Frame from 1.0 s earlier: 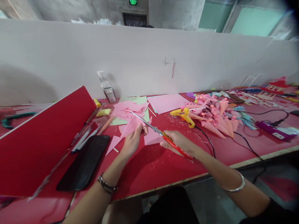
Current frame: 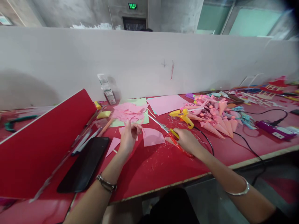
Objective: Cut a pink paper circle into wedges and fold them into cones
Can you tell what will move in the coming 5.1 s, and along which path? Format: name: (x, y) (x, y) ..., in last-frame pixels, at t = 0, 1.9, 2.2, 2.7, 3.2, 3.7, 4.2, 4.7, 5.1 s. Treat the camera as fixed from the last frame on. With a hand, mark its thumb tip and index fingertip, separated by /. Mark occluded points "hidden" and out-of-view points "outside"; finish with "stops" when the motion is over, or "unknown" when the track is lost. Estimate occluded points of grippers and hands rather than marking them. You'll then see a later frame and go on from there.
scissors with yellow and red handles: (169, 132) (171, 138) (170, 138) (170, 138) (170, 139) (170, 138) (171, 136) (168, 136) (168, 136)
creased pink paper wedge: (153, 137) (153, 137) (153, 137) (153, 137) (153, 137) (153, 137) (162, 147) (154, 159) (154, 168)
flat pink paper wedge: (123, 131) (123, 131) (129, 133) (131, 131) (133, 126) stops
narrow folded pink paper triangle: hidden (121, 132) (119, 134) (121, 135) (116, 134) (116, 140) (115, 148) stops
left hand: (133, 121)/(142, 129) (123, 111)/(129, 106) (121, 137)/(123, 133) (122, 137)/(123, 133) (115, 133)/(111, 134) (132, 144)/(130, 133) (166, 181)/(163, 155) (154, 188)/(156, 162) (150, 193)/(154, 168)
right hand: (167, 138)/(176, 139) (172, 143)/(176, 140) (172, 143)/(176, 140) (173, 143)/(176, 140) (172, 143)/(176, 141) (172, 143)/(176, 140) (172, 141)/(176, 139) (172, 141)/(172, 134) (167, 167)/(160, 154)

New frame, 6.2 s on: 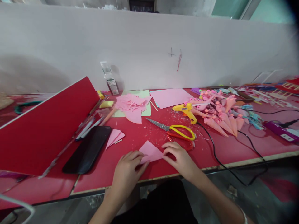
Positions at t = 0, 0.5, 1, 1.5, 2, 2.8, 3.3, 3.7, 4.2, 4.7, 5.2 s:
left hand: (146, 161)/(146, 160) (146, 162)/(146, 160) (146, 162)/(148, 160) (145, 160)/(143, 163) (146, 158)/(141, 165) (146, 159)/(140, 166) (146, 158)/(142, 163) (148, 158)/(142, 161) (147, 157)/(141, 165) (147, 157)/(140, 165) (135, 156)/(135, 147)
right hand: (164, 156)/(163, 158) (170, 154)/(166, 155) (164, 158)/(165, 160) (164, 155)/(163, 158) (164, 155)/(165, 158) (167, 153)/(164, 153) (161, 155)/(163, 158) (161, 155)/(163, 158) (162, 155)/(163, 157) (169, 155)/(164, 155) (166, 163)/(156, 158)

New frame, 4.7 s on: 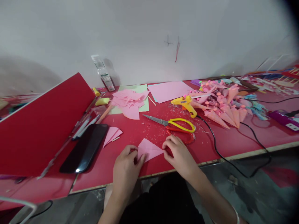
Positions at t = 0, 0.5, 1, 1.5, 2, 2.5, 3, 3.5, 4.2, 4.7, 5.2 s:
creased pink paper wedge: (149, 150) (146, 151) (147, 147) (150, 146) (151, 155) (152, 157) (151, 156) (151, 155) (150, 157) (148, 158) (147, 162)
left hand: (145, 153)/(139, 162) (133, 153)/(133, 144) (150, 173)/(150, 156) (132, 171)/(133, 166) (151, 175)/(151, 157) (147, 171)/(149, 165) (141, 165)/(137, 172) (140, 165)/(149, 161) (124, 178)/(138, 171) (135, 173)/(138, 166) (138, 168)/(139, 168)
right hand: (168, 151)/(163, 150) (165, 159)/(155, 155) (165, 160)/(154, 155) (160, 165)/(153, 157) (161, 175)/(151, 155) (157, 166)/(155, 164) (154, 156)/(160, 160) (155, 154)/(157, 157) (156, 154)/(152, 147) (149, 169)/(144, 157) (148, 162)/(149, 163)

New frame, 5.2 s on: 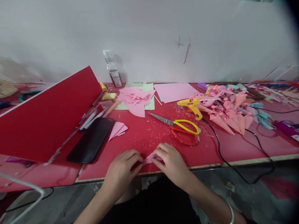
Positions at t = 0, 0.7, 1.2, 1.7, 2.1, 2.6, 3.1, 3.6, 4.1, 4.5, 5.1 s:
scissors with yellow and red handles: (173, 123) (173, 123) (173, 123) (173, 123) (173, 123) (173, 123) (173, 123) (173, 123) (172, 124) (158, 109) (153, 104)
creased pink paper wedge: (151, 159) (150, 159) (152, 158) (157, 155) (161, 152) (163, 151) (163, 153) (155, 157) (152, 149) (150, 151) (159, 147)
left hand: (142, 163)/(142, 164) (143, 161)/(142, 162) (140, 161)/(144, 158) (140, 160)/(144, 155) (141, 166)/(158, 162) (146, 178)/(154, 160) (147, 178)/(154, 160) (150, 163)/(159, 149) (146, 149)/(152, 145) (148, 158)/(153, 147) (157, 174)/(159, 145)
right hand: (152, 159)/(153, 160) (153, 157)/(155, 160) (147, 161)/(154, 154) (164, 156)/(164, 151) (171, 153)/(165, 148) (177, 154)/(167, 145) (169, 155)/(167, 151) (165, 145)/(163, 146) (183, 132)/(180, 129) (165, 117)/(165, 113) (169, 118)/(169, 119)

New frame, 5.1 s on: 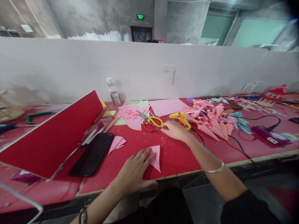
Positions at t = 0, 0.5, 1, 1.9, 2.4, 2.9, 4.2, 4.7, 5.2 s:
yellow hot glue gun: (180, 117) (180, 116) (185, 121) (181, 131) (181, 130) (185, 130) (188, 130) (190, 128) (191, 128)
creased pink paper wedge: (155, 157) (157, 154) (155, 154) (152, 153) (153, 152) (153, 152) (129, 144) (134, 122) (141, 113)
left hand: (154, 183)/(155, 155) (158, 180)/(159, 153) (158, 177)/(156, 154) (154, 155)/(153, 151) (157, 155)/(156, 150) (157, 156)/(158, 155) (128, 117)/(127, 116) (127, 93)/(127, 88) (139, 100)/(139, 99)
right hand: (162, 129)/(162, 130) (188, 124)/(186, 118) (186, 130)/(190, 122) (181, 142)/(185, 135) (181, 141)/(185, 137) (183, 141)/(188, 139) (186, 140)/(190, 139) (187, 139)/(190, 137) (187, 138)/(191, 137)

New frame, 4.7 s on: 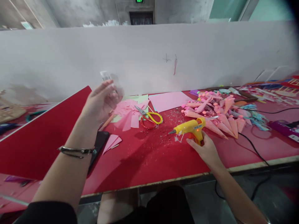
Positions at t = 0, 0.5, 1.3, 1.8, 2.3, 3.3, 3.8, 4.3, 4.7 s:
creased pink paper wedge: (126, 121) (136, 110) (133, 121) (135, 134) (130, 145) (129, 127) (180, 148) stops
left hand: (114, 88)/(114, 82) (130, 96)/(131, 94) (130, 101)/(130, 96) (119, 129)/(124, 128) (119, 146)/(118, 142) (122, 121)/(129, 119) (129, 116)/(130, 118) (126, 99)/(131, 99) (125, 97)/(127, 100)

